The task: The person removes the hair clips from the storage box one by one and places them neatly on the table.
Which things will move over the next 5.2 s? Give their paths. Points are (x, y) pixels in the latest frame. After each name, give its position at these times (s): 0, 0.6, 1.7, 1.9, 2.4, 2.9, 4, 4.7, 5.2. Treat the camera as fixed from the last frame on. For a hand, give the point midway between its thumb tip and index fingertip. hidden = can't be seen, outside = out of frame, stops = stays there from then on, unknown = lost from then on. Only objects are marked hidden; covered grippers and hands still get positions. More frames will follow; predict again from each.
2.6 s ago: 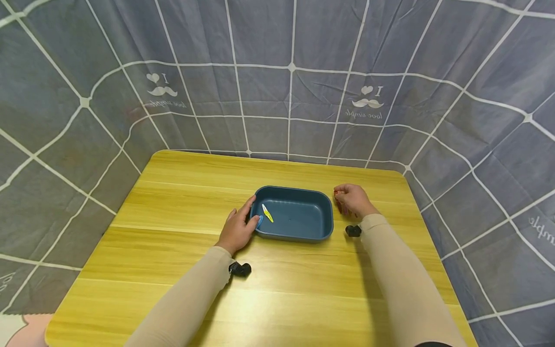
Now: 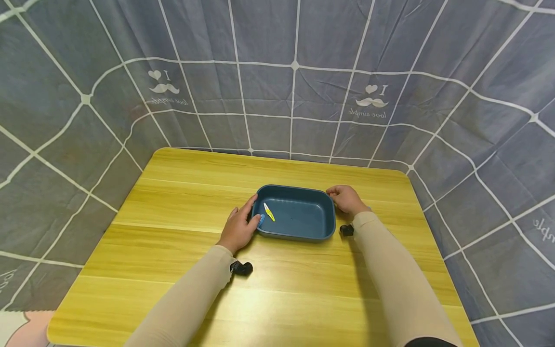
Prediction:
dark red hair clip: hidden (332, 192) (368, 196) (376, 201) (377, 206) (376, 209) stops
right hand: (325, 193) (328, 193) (366, 195) (374, 200) (376, 206) (374, 209) (367, 186) (269, 201) (264, 212)

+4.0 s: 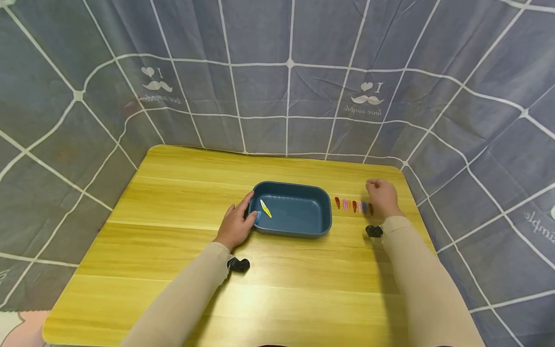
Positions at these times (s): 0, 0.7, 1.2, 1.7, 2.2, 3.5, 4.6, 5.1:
yellow hair clip: (267, 211) (267, 211) (265, 208) (266, 206) (280, 191) (377, 194) (380, 207) (377, 208)
right hand: (363, 183) (266, 200) (261, 210) (262, 209) (275, 192) (374, 194) (378, 207) (375, 207)

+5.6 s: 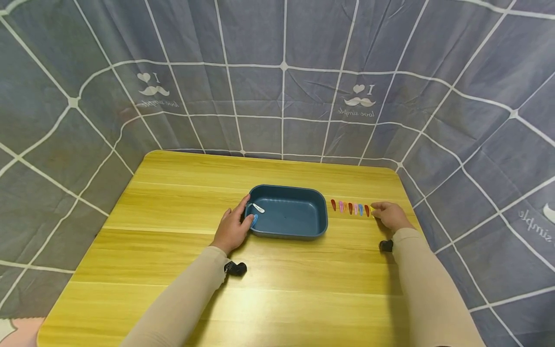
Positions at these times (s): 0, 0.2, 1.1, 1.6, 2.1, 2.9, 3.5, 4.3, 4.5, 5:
right hand: (371, 209) (371, 209) (371, 209) (372, 207) (369, 194) (271, 198) (250, 217) (255, 226) stops

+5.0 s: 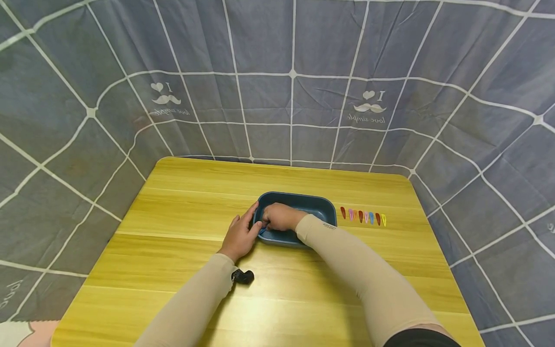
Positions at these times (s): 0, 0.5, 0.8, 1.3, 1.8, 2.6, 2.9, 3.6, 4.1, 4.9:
blue hair clip: hidden hidden hidden (279, 213) (294, 201) (316, 195) (331, 191) (366, 182) (392, 196) (394, 214)
right hand: (263, 230) (266, 225) (266, 219) (273, 213) (286, 201) (306, 198) (313, 193) (360, 182) (388, 193) (391, 213)

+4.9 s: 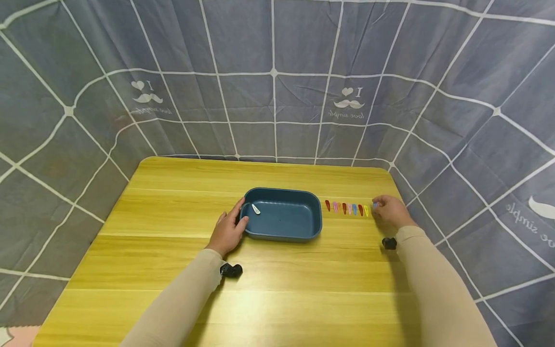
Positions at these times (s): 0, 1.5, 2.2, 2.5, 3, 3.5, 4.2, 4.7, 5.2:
right hand: (372, 205) (370, 208) (369, 208) (370, 207) (372, 204) (332, 184) (267, 200) (252, 211) (252, 214)

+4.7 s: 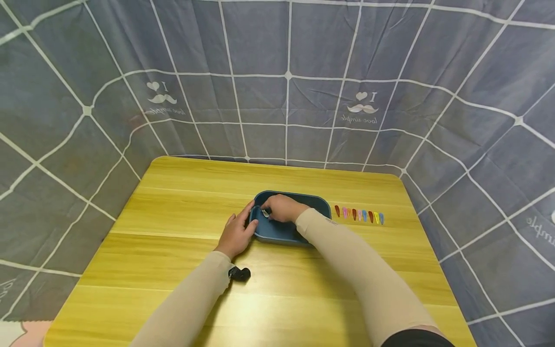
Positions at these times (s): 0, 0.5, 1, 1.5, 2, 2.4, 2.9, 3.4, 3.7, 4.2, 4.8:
white hair clip: (265, 213) (266, 215) (267, 216) (274, 211) (282, 205) (303, 196) (340, 184) (373, 188) (385, 192) (393, 210) (388, 216)
right hand: (261, 214) (261, 217) (260, 217) (263, 216) (271, 200) (293, 188) (335, 182) (371, 187) (383, 192) (392, 209) (387, 215)

